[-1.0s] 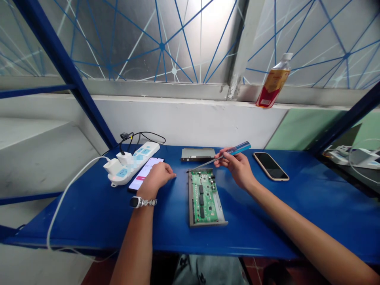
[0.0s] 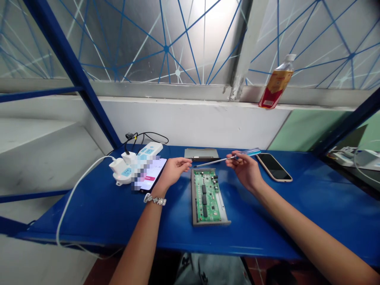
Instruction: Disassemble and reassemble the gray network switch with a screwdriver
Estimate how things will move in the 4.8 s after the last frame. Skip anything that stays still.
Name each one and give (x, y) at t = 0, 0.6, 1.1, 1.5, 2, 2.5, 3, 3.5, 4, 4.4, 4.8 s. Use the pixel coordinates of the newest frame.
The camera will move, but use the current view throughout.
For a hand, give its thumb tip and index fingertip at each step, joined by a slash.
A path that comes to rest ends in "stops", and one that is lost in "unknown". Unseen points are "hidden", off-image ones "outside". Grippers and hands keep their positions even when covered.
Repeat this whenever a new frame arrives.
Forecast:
blue-handled screwdriver: (230, 158) (234, 156) (234, 155) (233, 156) (234, 153) (235, 154) (228, 136) (203, 142) (201, 145) stops
small black screw: hidden (197, 157) (196, 156) (196, 156) (196, 154) (196, 156) (200, 165) hidden hidden hidden hidden
left hand: (191, 164)/(192, 162) (193, 156)/(193, 157) (194, 156)/(194, 156) (193, 155)/(194, 156) (194, 155)/(194, 155) (195, 154)/(195, 155) (200, 165)/(201, 163) (198, 166)/(200, 166) (198, 167)/(200, 167) (202, 166)/(201, 166) (200, 166)/(203, 164)
right hand: (236, 154)/(234, 153) (241, 153)/(239, 152) (240, 153)/(239, 152) (239, 154)/(238, 152) (241, 152)/(240, 150) (240, 151)/(239, 151) (225, 131)/(225, 135) (196, 142)/(200, 144) (194, 144)/(198, 146) (194, 146)/(198, 147) (197, 156)/(195, 157)

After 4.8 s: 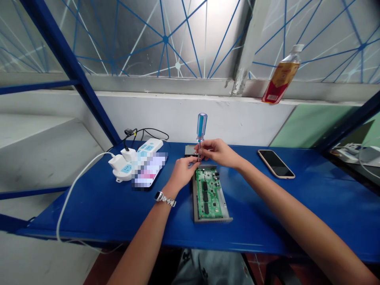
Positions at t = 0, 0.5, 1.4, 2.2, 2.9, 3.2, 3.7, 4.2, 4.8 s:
right hand: (199, 152)/(196, 153) (194, 150)/(202, 152) (193, 151)/(201, 152) (195, 148)/(204, 152) (196, 148)/(201, 152) (197, 144)/(195, 143) (193, 140)/(205, 141) (195, 141)/(203, 147) (199, 140)/(202, 138)

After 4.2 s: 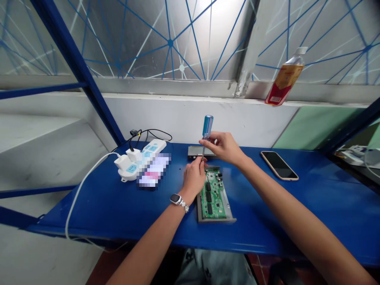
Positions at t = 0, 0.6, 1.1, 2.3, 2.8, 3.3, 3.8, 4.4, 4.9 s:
blue-handled screwdriver: (205, 140) (209, 140) (230, 130) (251, 179) stops
gray network switch body with green circuit board: (214, 195) (214, 195) (215, 196) (193, 154) (202, 160) (199, 164) (199, 164) (217, 155) (227, 146)
gray metal switch cover: (200, 151) (200, 151) (200, 151) (215, 134) (220, 154) (212, 161) (212, 161) (217, 155) (227, 145)
left hand: (203, 163)/(208, 162) (204, 165)/(207, 162) (206, 167)/(204, 160) (185, 146)/(178, 138) (195, 149)/(188, 144) (195, 150)/(191, 146) (195, 150)/(191, 147) (191, 153)/(193, 153) (178, 166)/(181, 168)
right hand: (200, 142)/(207, 148) (203, 141)/(206, 139) (225, 122)/(224, 120) (220, 146)/(221, 144) (230, 153)/(220, 157) (222, 159)/(215, 161) (223, 160)/(215, 161) (228, 155)/(222, 158) (238, 150)/(234, 150)

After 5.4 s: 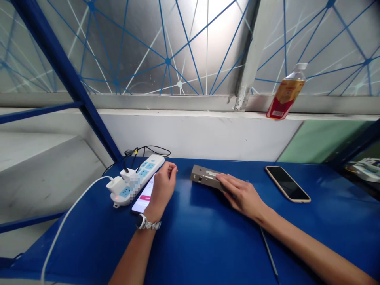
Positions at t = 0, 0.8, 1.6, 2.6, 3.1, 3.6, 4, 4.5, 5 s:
blue-handled screwdriver: (262, 233) (262, 233) (258, 171) (252, 176) (258, 176) (254, 150) (231, 154) (230, 154) (227, 153)
left hand: (177, 168)/(177, 169) (199, 174)/(198, 175) (203, 175)/(204, 177) (204, 175)/(206, 177) (207, 177)/(208, 178) (222, 179)/(223, 177) (219, 179)/(221, 178) stops
right hand: (224, 190)/(215, 177) (218, 191)/(210, 178) (266, 170)/(261, 166) (259, 172)/(255, 170) (263, 173)/(260, 169) (237, 148)/(238, 144) (221, 155)/(229, 156) (221, 156)/(228, 156) (220, 163)/(217, 165)

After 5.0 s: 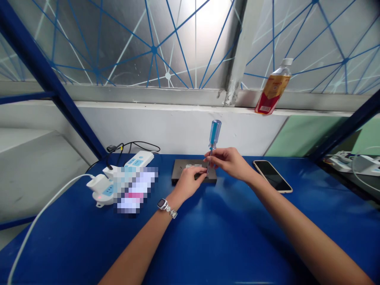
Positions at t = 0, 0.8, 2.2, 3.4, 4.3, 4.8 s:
left hand: (207, 174)/(210, 171) (209, 173)/(211, 169) (211, 171)/(215, 174) (196, 182)/(194, 165) (194, 181)/(193, 167) (197, 182)/(191, 164)
right hand: (208, 159)/(205, 160) (208, 159)/(207, 163) (208, 160)/(203, 160) (205, 153)/(205, 157) (209, 146)/(206, 146) (210, 145)/(215, 146)

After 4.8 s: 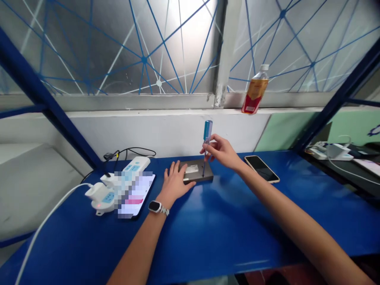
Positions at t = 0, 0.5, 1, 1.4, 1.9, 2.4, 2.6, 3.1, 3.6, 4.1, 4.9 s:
blue-handled screwdriver: (206, 146) (204, 149) (211, 150) (222, 146) (214, 169) (207, 149) (206, 149) (205, 150) (206, 151) (205, 153) (202, 152)
gray network switch body with green circuit board: (194, 171) (193, 173) (194, 178) (189, 184) (194, 197) (195, 204) (195, 202) (195, 203) (194, 206) (192, 210) (192, 209)
left hand: (194, 181)/(187, 165) (197, 183)/(187, 162) (200, 186)/(185, 169) (199, 185)/(178, 176) (196, 176)/(196, 169) (202, 173)/(204, 169) (202, 173)/(205, 170) (204, 173)/(205, 171) (203, 176)/(204, 178) stops
right hand: (203, 144)/(208, 145) (196, 148)/(207, 147) (205, 150)/(211, 148) (219, 145)/(220, 141) (208, 162)/(212, 161) (205, 151)/(206, 146) (203, 154)/(203, 147) (203, 154)/(200, 145) (204, 156)/(202, 146) (200, 152)/(207, 155) (199, 157)/(198, 151)

